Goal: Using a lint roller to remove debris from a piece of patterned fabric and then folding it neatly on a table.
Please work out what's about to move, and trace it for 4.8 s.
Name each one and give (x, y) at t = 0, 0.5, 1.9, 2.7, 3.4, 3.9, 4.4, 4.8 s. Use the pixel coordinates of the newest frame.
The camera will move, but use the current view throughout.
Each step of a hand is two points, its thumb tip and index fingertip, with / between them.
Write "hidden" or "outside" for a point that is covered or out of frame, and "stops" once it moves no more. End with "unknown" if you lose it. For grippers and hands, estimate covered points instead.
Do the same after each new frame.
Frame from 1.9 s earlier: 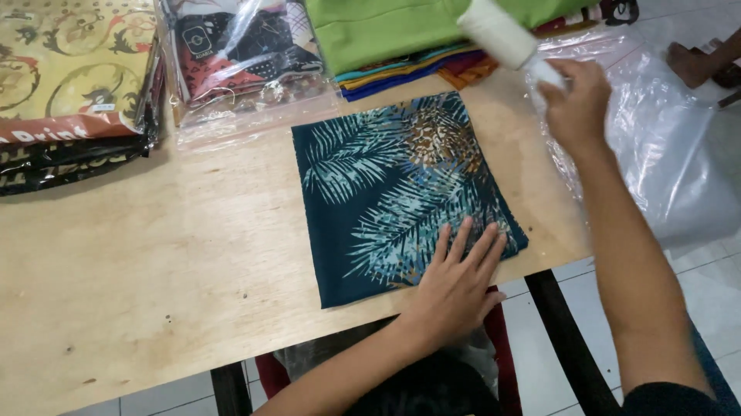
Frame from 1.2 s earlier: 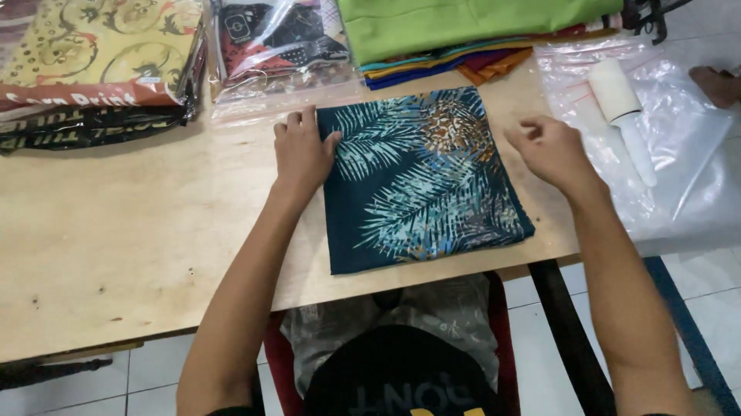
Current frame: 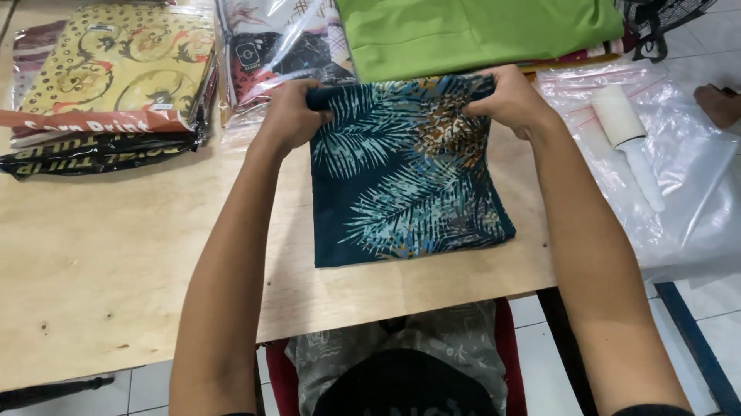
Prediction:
teal leaf-patterned fabric: (408, 171) (412, 179) (410, 226) (414, 229) (412, 222) (409, 221) (413, 232) (409, 227)
left hand: (327, 119)/(333, 100) (317, 136)/(346, 125) (416, 278)/(442, 263) (377, 256)/(358, 255) (408, 271)/(411, 265) (416, 269)/(405, 264) (410, 257)/(414, 203) (410, 260)/(404, 193)
right hand: (461, 110)/(458, 84) (492, 136)/(473, 103) (498, 226)/(497, 224) (493, 183)/(507, 185) (476, 181)/(483, 160) (423, 225)/(436, 181) (596, 170)/(627, 147) (626, 169)/(639, 190)

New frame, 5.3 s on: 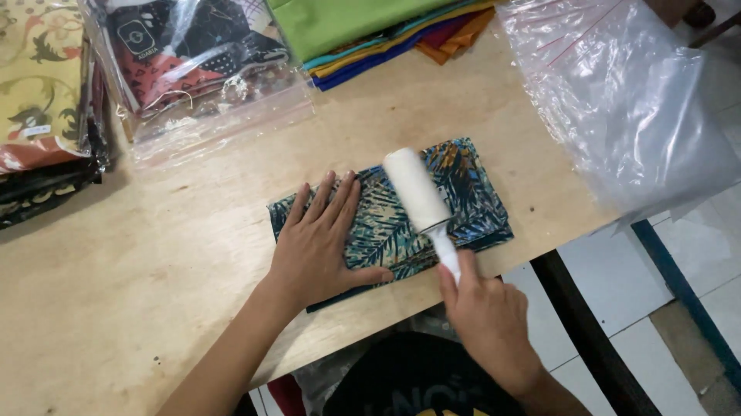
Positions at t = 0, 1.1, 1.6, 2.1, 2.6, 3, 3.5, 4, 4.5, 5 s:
white lint roller: (428, 214) (489, 199) (511, 185) (482, 205) (440, 235) (501, 217) (529, 207) (454, 209) (437, 241) (458, 212)
left hand: (391, 277)/(357, 181) (381, 245)/(348, 176) (381, 245)/(349, 177) (380, 244)/(348, 178) (385, 254)/(347, 176) stops
right hand: (440, 272)/(457, 265) (495, 265)/(503, 257) (513, 240)/(529, 245) (496, 264)/(509, 257) (465, 294)/(474, 275) (510, 281)/(519, 267) (533, 266)/(545, 260) (473, 265)/(485, 253) (470, 297)/(477, 272) (477, 276)/(489, 253)

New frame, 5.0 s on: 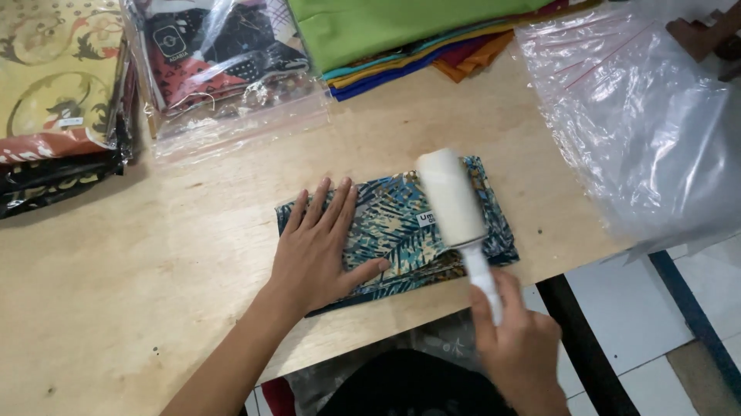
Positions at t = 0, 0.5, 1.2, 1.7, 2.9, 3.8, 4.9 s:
white lint roller: (462, 229) (515, 220) (491, 231) (401, 245) (314, 253) (329, 247) (514, 216)
left hand: (389, 265)/(356, 185) (387, 264)/(354, 184) (396, 264)/(365, 246) (427, 290)/(401, 310) (352, 292)/(329, 318) (356, 290)/(332, 306) (341, 264)/(314, 213)
right hand: (478, 295)/(492, 272) (516, 286)/(527, 274) (506, 300)/(510, 283) (482, 268)/(492, 209) (428, 218)/(446, 172) (451, 233)/(457, 203) (508, 274)/(524, 306)

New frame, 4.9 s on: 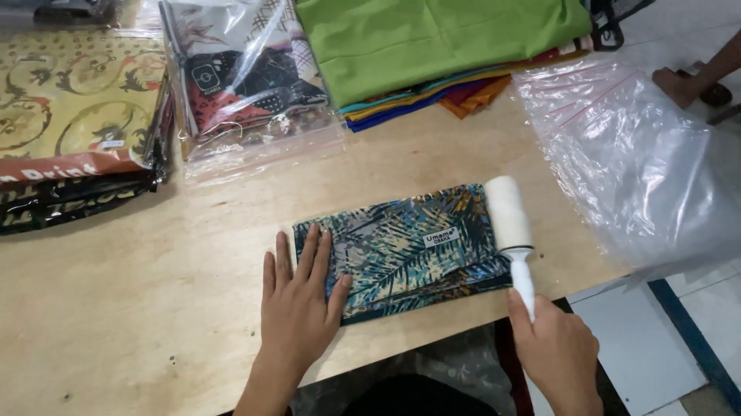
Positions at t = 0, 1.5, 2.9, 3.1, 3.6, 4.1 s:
teal leaf-patterned fabric: (403, 253) (407, 253) (406, 255) (404, 252) (394, 225) (393, 231)
white lint roller: (514, 240) (490, 246) (438, 146) (441, 137) (635, 267) (451, 254)
left hand: (351, 281)/(327, 232) (365, 285)/(326, 229) (329, 238)/(316, 220) (330, 233)/(317, 213) (329, 287)/(327, 277) (369, 273)/(346, 222)
right hand: (510, 296)/(527, 329) (492, 313)/(507, 334) (456, 190)/(463, 188) (465, 190)/(470, 193) (545, 237)/(542, 232) (462, 300)/(463, 298)

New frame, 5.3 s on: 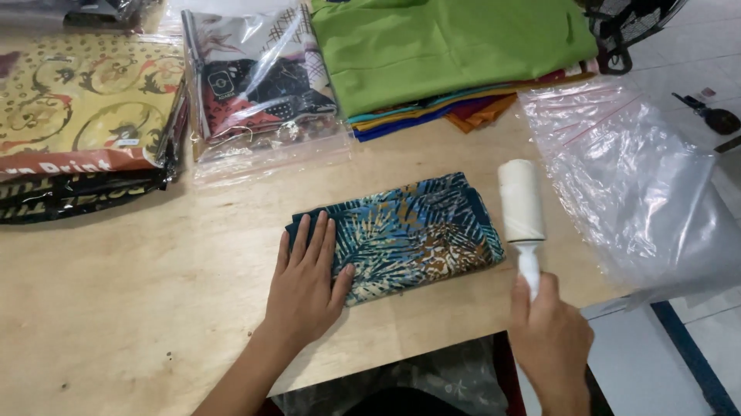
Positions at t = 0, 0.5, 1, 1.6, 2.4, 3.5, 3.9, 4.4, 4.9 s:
white lint roller: (526, 229) (504, 228) (484, 243) (494, 221) (496, 222) (423, 290) (521, 252) (511, 242) (389, 271)
left hand: (352, 267)/(332, 220) (352, 266)/(331, 219) (353, 267)/(332, 219) (367, 200)/(346, 170) (389, 118)/(374, 81) (357, 279)/(331, 218) (358, 280)/(330, 218) (360, 289)/(323, 215) (415, 291)/(389, 322)
right hand: (513, 282)/(528, 293) (503, 279)/(517, 290) (492, 295)/(510, 301) (497, 268)/(499, 262) (499, 266)/(498, 268) (451, 332)/(459, 321) (514, 302)/(525, 308) (508, 291)/(517, 302) (423, 323)/(422, 307)

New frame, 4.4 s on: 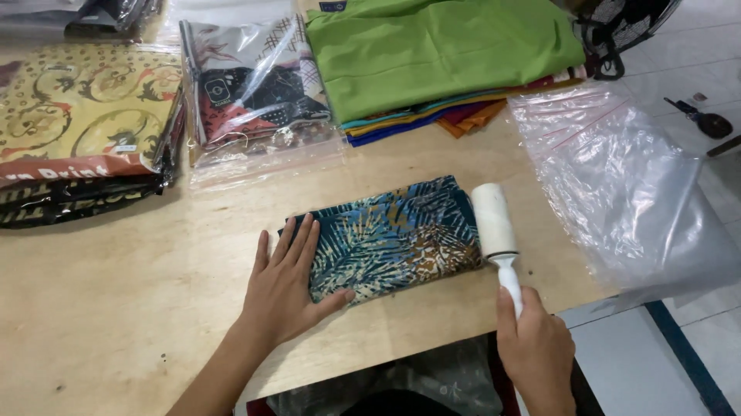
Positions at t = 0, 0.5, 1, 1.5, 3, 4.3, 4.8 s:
teal leaf-patterned fabric: (384, 240) (386, 244) (383, 243) (387, 238) (376, 245) (384, 243) (398, 252)
white lint roller: (500, 247) (381, 275) (391, 266) (296, 280) (326, 256) (480, 281) (460, 113)
left hand: (353, 293)/(316, 221) (406, 295)/(381, 325) (404, 296)/(393, 298) (323, 300)/(305, 319) (343, 287)/(339, 291) (307, 286)/(313, 271) (299, 222)/(302, 217)
right hand: (498, 295)/(507, 306) (414, 326)/(413, 311) (400, 209)/(399, 172) (400, 210)/(399, 174) (419, 234)/(403, 233) (480, 245)/(493, 248) (461, 162)/(473, 163)

